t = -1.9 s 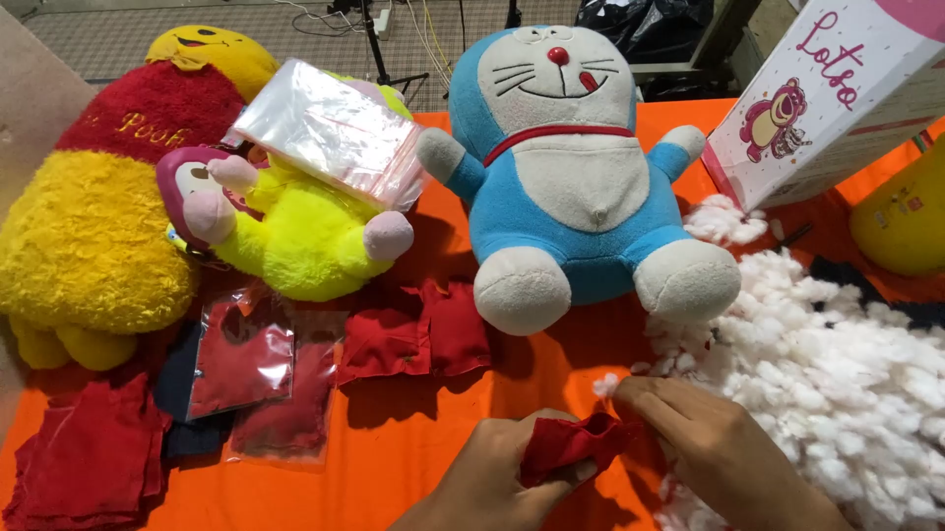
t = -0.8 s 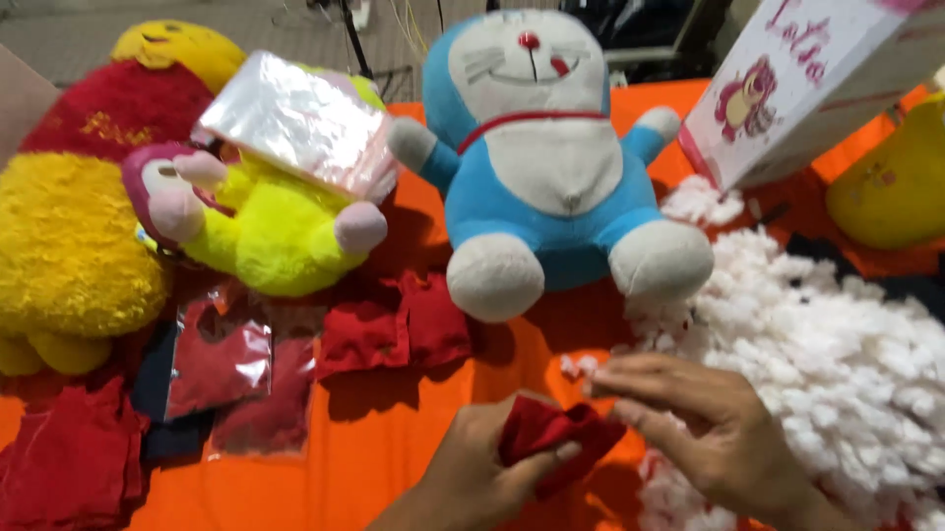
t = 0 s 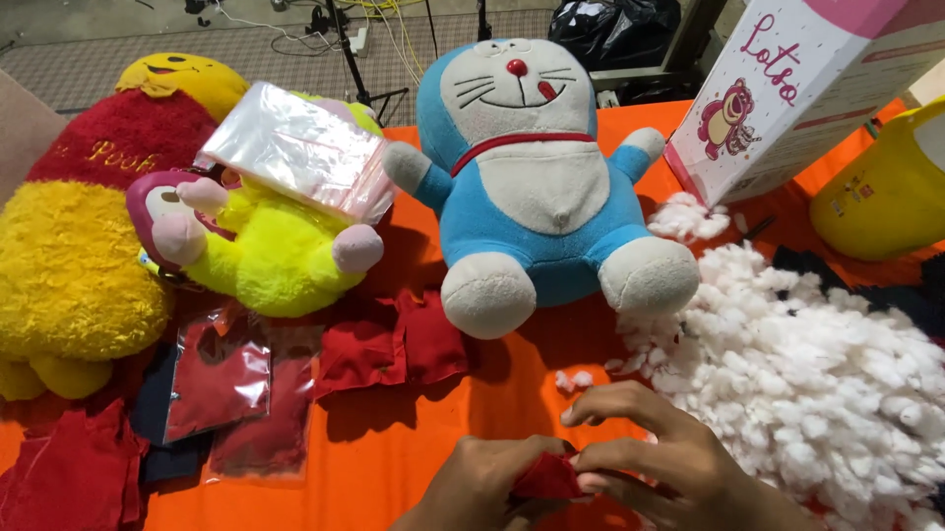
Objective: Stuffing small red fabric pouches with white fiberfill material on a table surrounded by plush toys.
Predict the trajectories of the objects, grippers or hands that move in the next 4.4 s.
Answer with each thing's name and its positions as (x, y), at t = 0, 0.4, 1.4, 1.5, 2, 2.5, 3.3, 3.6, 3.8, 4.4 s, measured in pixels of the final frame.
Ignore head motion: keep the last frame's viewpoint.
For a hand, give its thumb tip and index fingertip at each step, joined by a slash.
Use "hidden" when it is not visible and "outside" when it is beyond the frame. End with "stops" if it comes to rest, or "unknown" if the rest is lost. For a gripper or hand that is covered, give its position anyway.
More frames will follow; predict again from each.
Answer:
small red fabric pouch: (548, 478) (549, 473) (564, 493) (564, 494) (552, 462) (547, 449) (554, 461) (548, 454) (548, 456) (538, 430)
left hand: (578, 493)/(571, 464) (564, 485)/(564, 456) (563, 490)/(563, 474) (558, 499)/(573, 463) (568, 481)/(553, 468) (554, 470)/(561, 436) (564, 475)/(570, 445) (552, 476)/(557, 445) (518, 479)/(558, 442) (557, 463)/(543, 414)
right hand: (590, 479)/(576, 463) (567, 503)/(585, 472) (572, 511)/(603, 493) (597, 494)/(601, 487) (587, 468)/(577, 481) (590, 464)/(597, 464) (596, 463)/(591, 476) (595, 468)/(585, 468) (592, 458)/(587, 471) (603, 443)/(562, 384)

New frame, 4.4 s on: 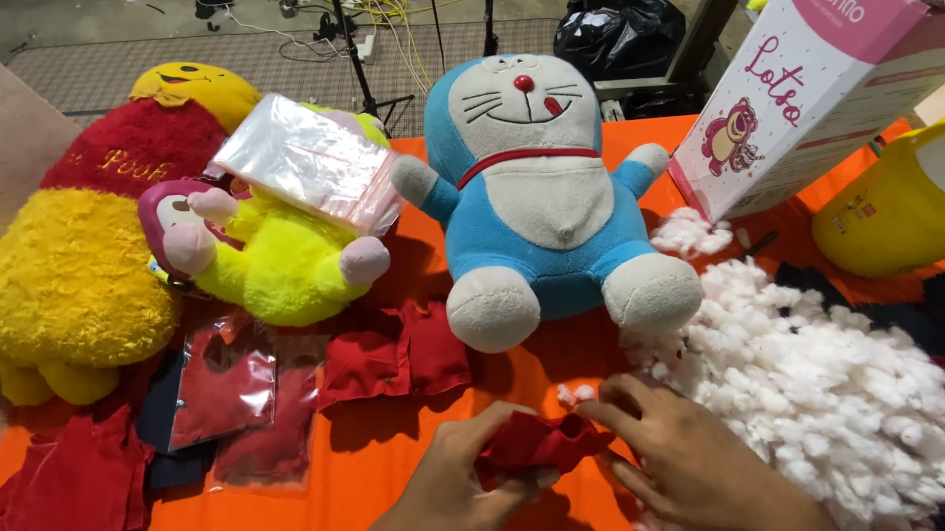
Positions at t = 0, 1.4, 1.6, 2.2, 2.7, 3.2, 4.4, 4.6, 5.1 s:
small red fabric pouch: (540, 445) (543, 439) (544, 441) (547, 445) (546, 448) (547, 449) (553, 455) stops
left hand: (559, 480)/(546, 429) (553, 464)/(536, 449) (554, 466)/(537, 445) (558, 468)/(549, 443) (555, 470)/(548, 445) (558, 472)/(552, 449) (563, 482)/(556, 451) (565, 484)/(550, 457) (568, 483)/(554, 460)
right hand: (605, 459)/(564, 399) (662, 421)/(641, 421) (647, 426)/(627, 410) (660, 440)/(638, 432) (675, 443)/(637, 416) (666, 440)/(635, 403) (634, 399)/(629, 377) (644, 394)/(627, 391) (650, 411)/(618, 382)

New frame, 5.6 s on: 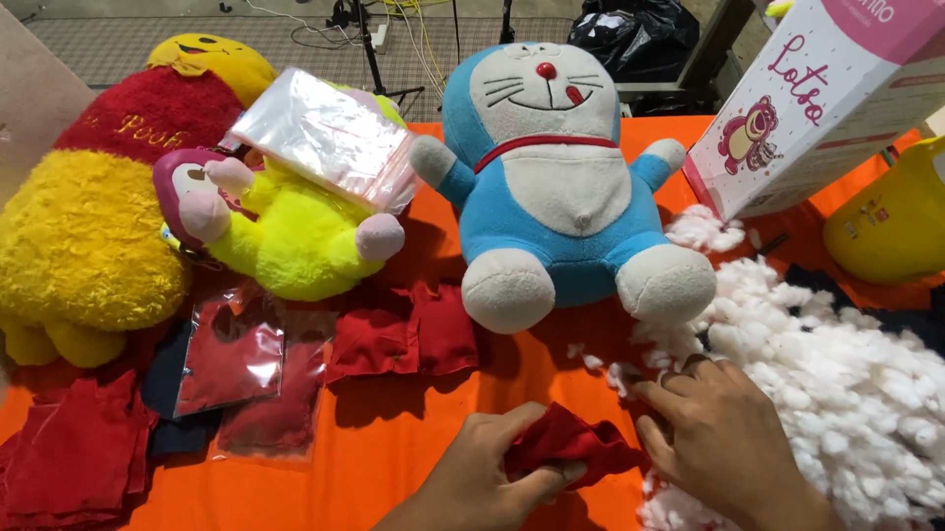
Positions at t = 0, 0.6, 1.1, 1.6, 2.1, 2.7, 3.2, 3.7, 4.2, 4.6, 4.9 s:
small red fabric pouch: (571, 445) (568, 445) (569, 446) (575, 450) (564, 442) (573, 461) (566, 455) (570, 463) stops
small tuft of white fiberfill: (594, 361) (619, 369) (592, 377) (589, 371) stops
left hand: (582, 469)/(565, 452) (582, 463)/(563, 450) (585, 467)/(571, 448) (588, 471)/(570, 454) (575, 465)/(563, 442) (575, 490)/(584, 455) (561, 487)/(574, 447) (567, 477)/(581, 441) (565, 479)/(580, 441) (570, 475)/(581, 445) (559, 481)/(585, 447)
right hand: (640, 420)/(635, 395) (641, 404)/(640, 382) (633, 424)/(603, 389) (627, 430)/(602, 373) (646, 414)/(611, 404) (614, 459)/(604, 446) (605, 473)/(594, 468) (606, 477)/(606, 477) (623, 481)/(614, 489) (625, 474)/(610, 470) (635, 483)/(617, 480)

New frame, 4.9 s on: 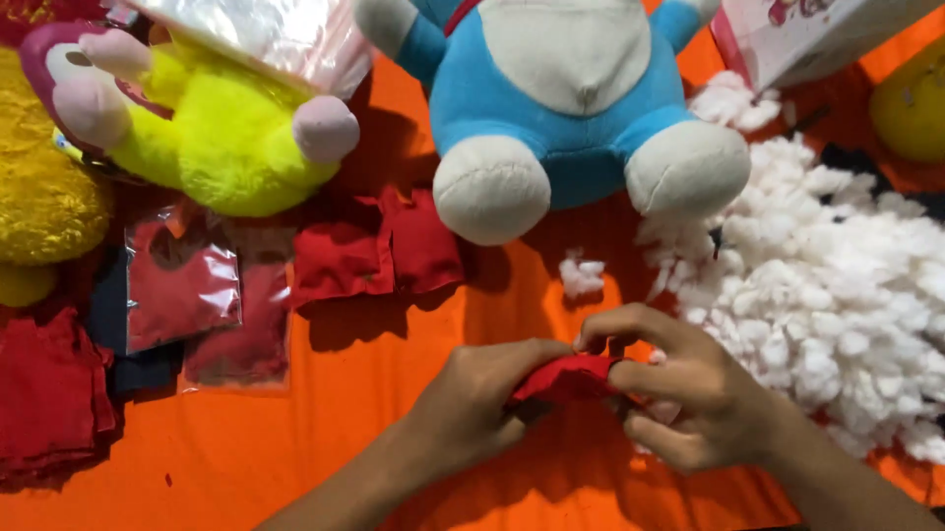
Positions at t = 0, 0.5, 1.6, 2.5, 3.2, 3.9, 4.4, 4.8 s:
small red fabric pouch: (564, 379) (570, 383) (552, 350) (551, 357) (550, 355) (558, 362) (562, 363) (553, 373)
small tuft of white fiberfill: (580, 276) (580, 276) (597, 282) (602, 289) (612, 302) (612, 294) stops
left hand: (549, 395)/(578, 361) (554, 397)/(584, 369) (564, 374)/(559, 343) (565, 375)/(560, 351) (563, 373)/(556, 347) (568, 381)/(561, 360) (574, 385)/(563, 364) (579, 394)/(577, 362)
right hand: (632, 395)/(612, 393) (632, 404)/(616, 398) (615, 322)/(586, 302) (609, 335)/(581, 303) (630, 313)/(619, 300) (670, 304)/(648, 275) (654, 329)/(642, 314) (613, 381)/(603, 360)

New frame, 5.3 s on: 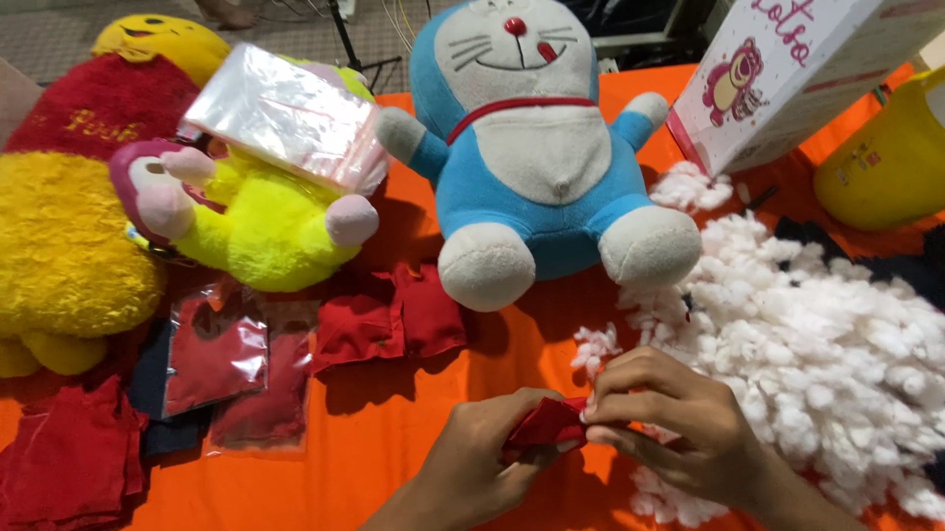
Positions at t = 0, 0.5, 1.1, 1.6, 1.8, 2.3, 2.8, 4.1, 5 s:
small red fabric pouch: (548, 425) (548, 429) (548, 425) (553, 421) (557, 419) (559, 424) (562, 426) (560, 421) (549, 404)
left hand: (574, 444)/(572, 410) (565, 446)/(567, 414) (560, 445)/(567, 404) (570, 449)/(568, 399) (563, 439)/(568, 409) (554, 435)/(569, 406) (562, 433)/(568, 401) (556, 441)/(562, 401) (556, 419)/(554, 393)
right hand: (590, 433)/(591, 417) (585, 456)/(575, 425) (580, 439)/(576, 426) (589, 435)/(576, 413) (586, 434)/(590, 414) (590, 437)/(592, 426) (592, 434)/(608, 435) (597, 424)/(595, 427) (602, 385)/(588, 368)

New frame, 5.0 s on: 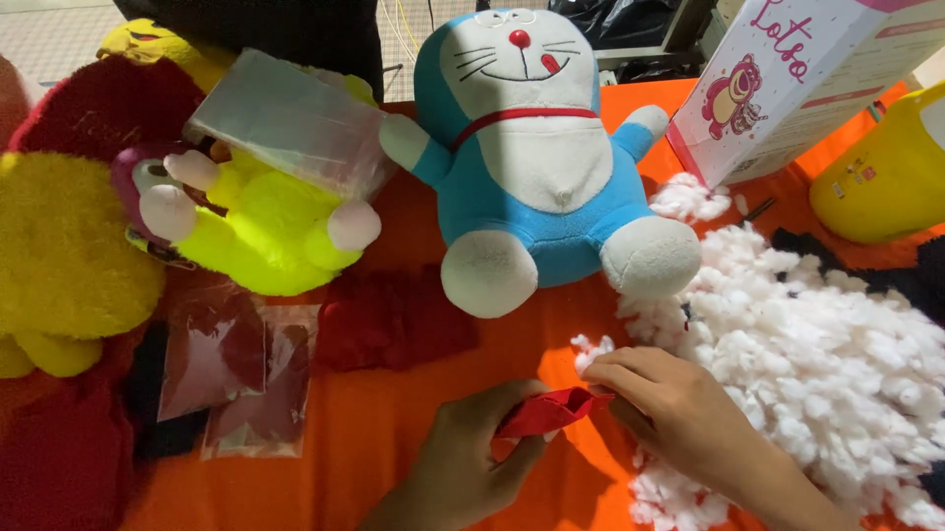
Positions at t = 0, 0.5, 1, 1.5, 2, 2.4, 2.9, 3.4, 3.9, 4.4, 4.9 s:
small red fabric pouch: (549, 413) (550, 412) (548, 411) (548, 418) (547, 428) (551, 430) (553, 432) (559, 434) (559, 439) (547, 432) (547, 430)
left hand: (556, 428)/(554, 401) (558, 431)/(550, 396) (557, 436)/(554, 396) (552, 442)/(552, 402) (553, 450)/(561, 408) (555, 451)/(565, 411) (558, 449)/(565, 414) (559, 450)/(570, 407) (557, 442)/(564, 411) (554, 451)/(557, 407) (558, 454)/(558, 402)
right hand: (602, 394)/(588, 377) (604, 393)/(584, 380) (610, 397)/(585, 361) (602, 422)/(598, 403) (593, 447)/(578, 417) (593, 441)/(583, 423) (585, 436)/(592, 422) (591, 439)/(585, 427) (590, 430)/(596, 436) (607, 422)/(577, 367) (608, 409)/(581, 388)

